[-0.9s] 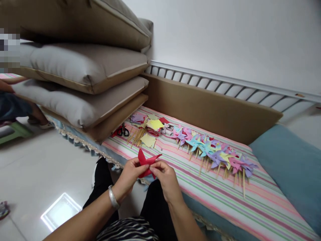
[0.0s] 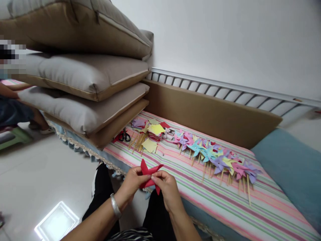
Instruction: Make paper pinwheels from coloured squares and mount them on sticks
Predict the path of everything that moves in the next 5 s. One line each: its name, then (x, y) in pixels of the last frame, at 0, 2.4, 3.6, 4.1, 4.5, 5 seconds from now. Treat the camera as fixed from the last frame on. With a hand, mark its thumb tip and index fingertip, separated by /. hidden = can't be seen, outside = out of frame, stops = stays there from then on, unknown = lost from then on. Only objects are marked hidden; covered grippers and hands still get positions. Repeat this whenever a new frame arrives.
red paper pinwheel: (151, 176) (175, 171) (163, 193) (162, 187) stops
wooden stick: hidden (140, 138) (148, 189) (155, 181) (161, 176) (162, 176)
left hand: (154, 176)/(153, 173) (147, 128)/(145, 129) (157, 174)/(157, 172) (160, 177)/(163, 178) stops
right hand: (152, 176)/(154, 176) (176, 171)/(173, 172) (166, 187)/(161, 188) (168, 183)/(166, 183) (169, 182)/(166, 180) (170, 181)/(167, 181)

